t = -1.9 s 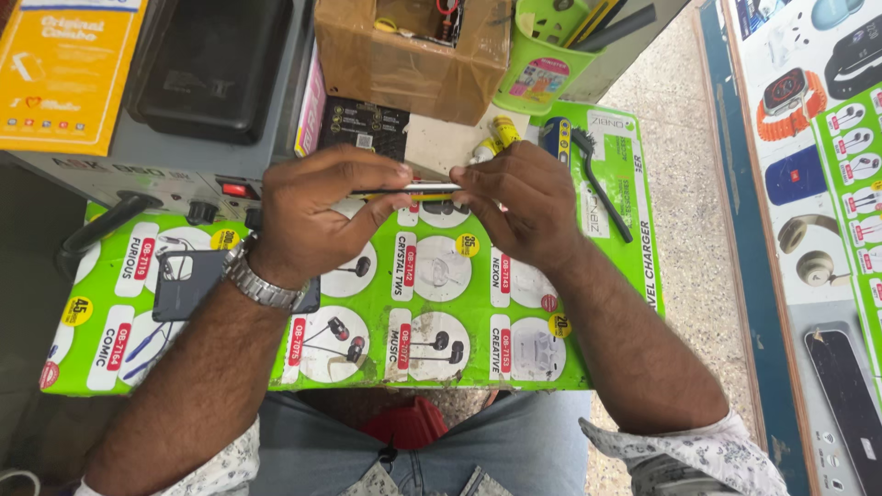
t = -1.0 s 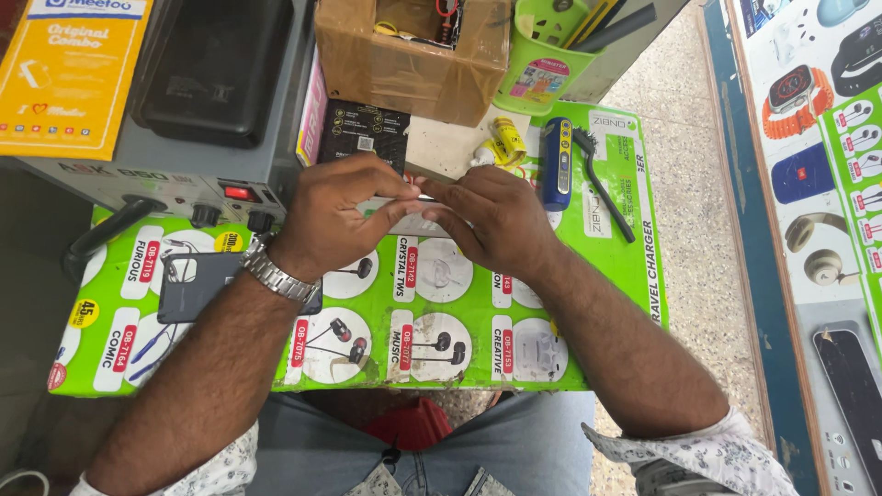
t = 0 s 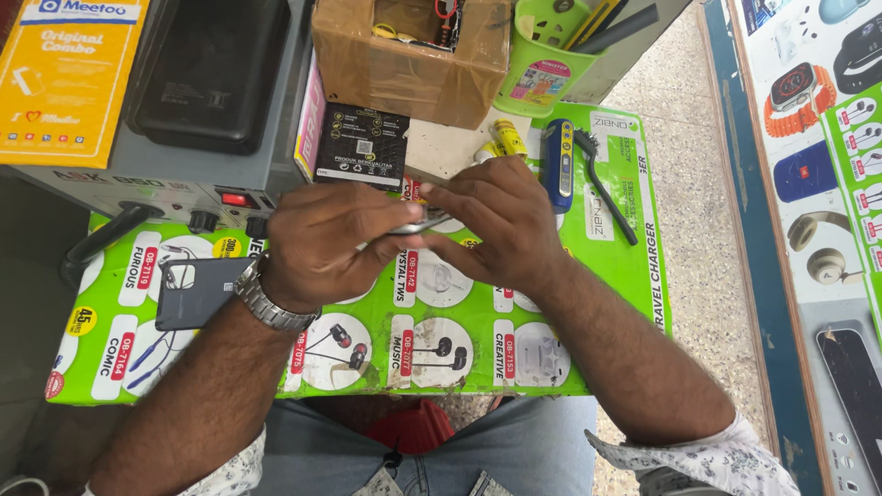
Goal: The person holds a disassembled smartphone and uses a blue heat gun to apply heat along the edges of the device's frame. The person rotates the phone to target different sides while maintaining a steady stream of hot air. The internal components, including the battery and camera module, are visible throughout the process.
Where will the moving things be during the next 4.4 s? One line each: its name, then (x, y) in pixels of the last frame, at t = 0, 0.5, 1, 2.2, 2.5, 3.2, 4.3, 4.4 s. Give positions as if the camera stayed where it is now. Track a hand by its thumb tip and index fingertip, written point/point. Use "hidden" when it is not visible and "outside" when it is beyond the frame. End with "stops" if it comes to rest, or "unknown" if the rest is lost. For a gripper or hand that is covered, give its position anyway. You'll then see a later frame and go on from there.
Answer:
smartphone with back cover removed: (413, 225) (425, 216) (438, 226) (430, 209) (420, 205) (412, 209) (436, 183) (436, 184)
left hand: (420, 238)/(410, 212) (410, 228)/(405, 210) (413, 227)/(419, 203) (404, 215)/(405, 208) (398, 208)/(391, 193) (403, 217)/(400, 203) (388, 192)/(372, 177) (384, 184)/(368, 165)
right hand: (424, 240)/(436, 198) (435, 244)/(461, 186) (462, 220)/(475, 203) (457, 211)/(463, 199) (455, 212)/(462, 194) (434, 220)/(441, 197) (504, 194)/(519, 166) (503, 196)/(518, 161)

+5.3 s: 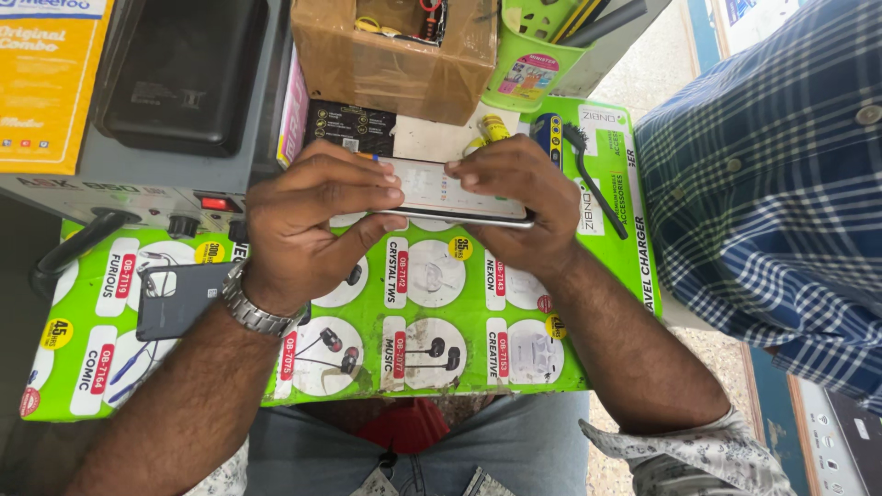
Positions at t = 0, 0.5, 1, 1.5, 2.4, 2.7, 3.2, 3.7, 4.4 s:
smartphone with back cover removed: (430, 189) (421, 184) (421, 180) (422, 185) (427, 184) (426, 182) (428, 187) (423, 190) (413, 199)
left hand: (401, 219)/(393, 200) (406, 211)/(394, 196) (398, 214)/(381, 195) (412, 223)/(384, 203) (389, 220)/(378, 207) (388, 215)/(380, 206) (385, 221)/(376, 217) (383, 218)/(373, 213) (403, 245)/(431, 181)
right hand: (451, 212)/(468, 184) (441, 214)/(478, 196) (477, 215)/(489, 196) (488, 220)/(489, 203) (501, 223)/(504, 207) (499, 219)/(503, 203) (493, 230)/(499, 218) (461, 219)/(497, 216) (425, 230)/(468, 193)

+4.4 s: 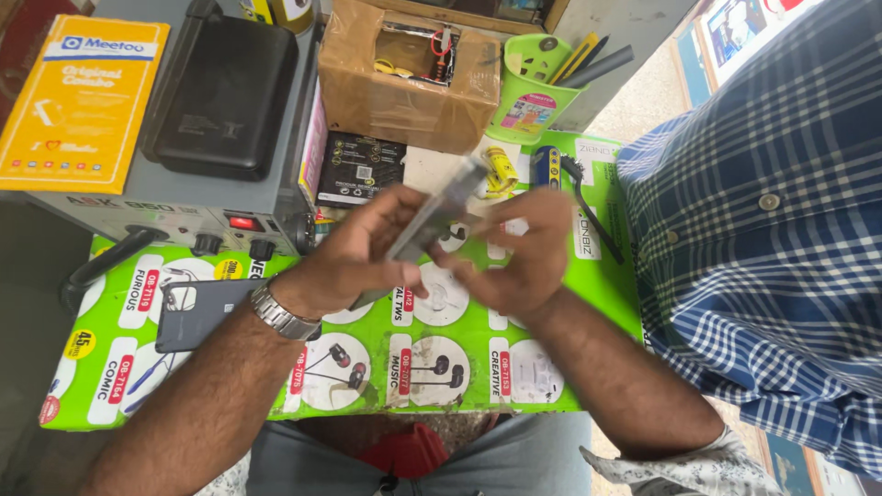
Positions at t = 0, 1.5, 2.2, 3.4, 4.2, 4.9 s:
smartphone with back cover removed: (425, 227) (435, 245) (442, 202) (444, 199) (400, 178) (287, 146)
blue and yellow handheld tool: (546, 176) (546, 176) (546, 176) (546, 176) (574, 159) (422, 252)
left hand: (414, 269)/(440, 211) (409, 265)/(417, 234) (426, 269)/(454, 240) (433, 249)/(432, 195) (419, 229)/(395, 151) (353, 205)/(270, 153)
right hand: (434, 256)/(476, 223) (485, 244)/(512, 229) (485, 218)/(507, 134) (473, 203)/(510, 121) (558, 199)/(598, 134) (422, 271)/(411, 243)

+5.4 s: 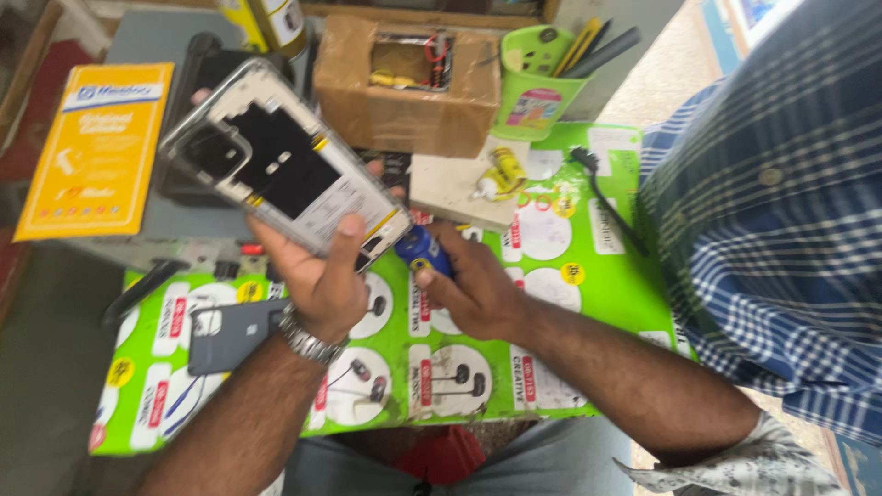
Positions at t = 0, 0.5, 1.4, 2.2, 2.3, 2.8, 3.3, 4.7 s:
left hand: (352, 215)/(264, 163) (351, 212)/(270, 157) (351, 212)/(271, 157) (351, 211)/(274, 160) (349, 210)/(272, 159) (352, 210)/(278, 153) (347, 211)/(271, 154) (341, 212)/(282, 157)

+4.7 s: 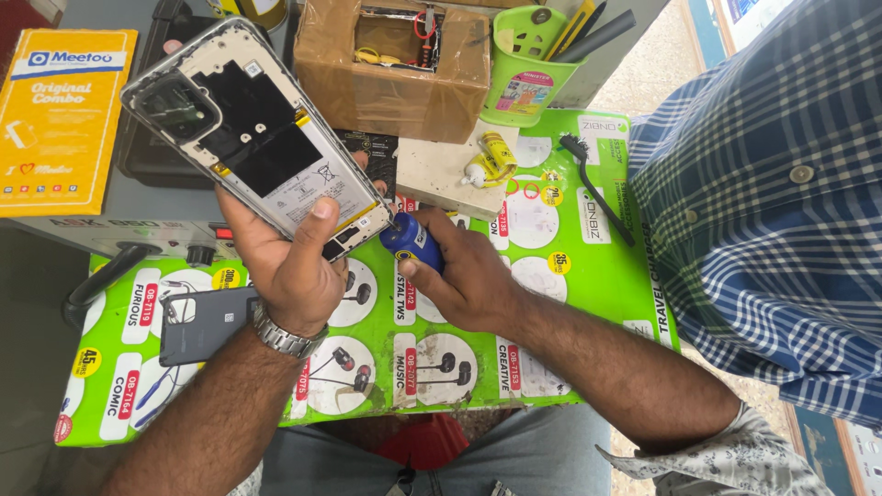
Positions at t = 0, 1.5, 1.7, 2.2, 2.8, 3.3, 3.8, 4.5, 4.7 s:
smartphone with back cover removed: (259, 141) (255, 142) (256, 143) (262, 139) (259, 140) (284, 144) (313, 149) stops
blue and yellow handheld tool: (413, 244) (412, 243) (412, 244) (416, 244) (419, 243) (435, 243) (444, 246) (449, 241) (451, 244)
left hand: (324, 201)/(260, 143) (321, 203)/(262, 144) (323, 202)/(268, 147) (325, 203)/(263, 139) (324, 205)/(259, 140) (335, 204)/(279, 149) (352, 212)/(304, 165) stops
right hand: (404, 264)/(405, 229) (406, 261)/(400, 242) (407, 259)/(402, 249) (410, 266)/(409, 236) (411, 265)/(408, 234) (420, 267)/(419, 213) (433, 274)/(429, 216) (439, 268)/(434, 211) (442, 276)/(432, 216)

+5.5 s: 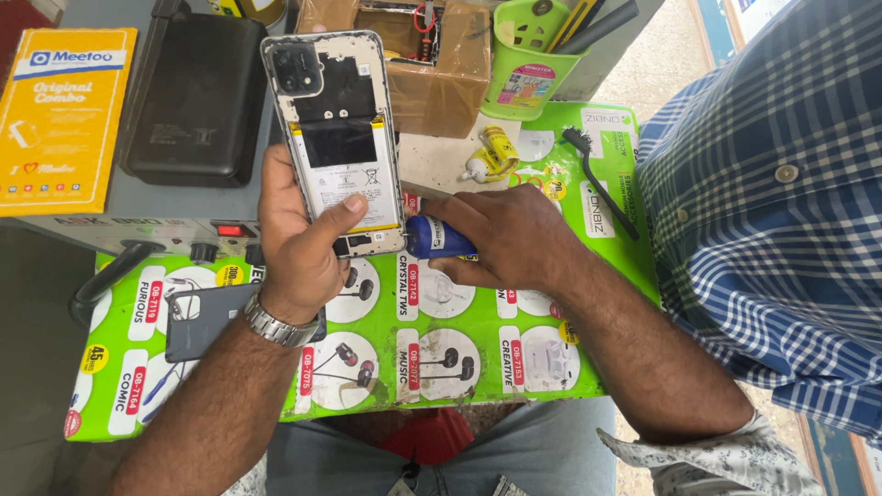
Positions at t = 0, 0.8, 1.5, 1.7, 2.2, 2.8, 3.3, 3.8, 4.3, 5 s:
smartphone with back cover removed: (336, 146) (361, 152) (372, 146) (378, 147) (373, 148) (379, 127) (389, 116) stops
blue and yellow handheld tool: (448, 238) (452, 238) (455, 226) (455, 222) (453, 230) (452, 219) (451, 216) (446, 214) (437, 224) (443, 218)
left hand: (358, 196)/(329, 150) (370, 203)/(347, 154) (380, 203)/(346, 119) (383, 205)/(343, 114) (378, 203)/(342, 118) (372, 201)/(356, 153) (378, 198)/(373, 163) (374, 197)/(365, 155) stops
right hand: (439, 270)/(430, 210) (442, 268)/(429, 203) (446, 257)/(439, 197) (448, 256)/(443, 198) (447, 258)/(434, 198) (445, 247)/(446, 194) (438, 246)/(444, 188) (427, 240)/(435, 183) (424, 251)/(431, 189) (425, 247)/(430, 189)

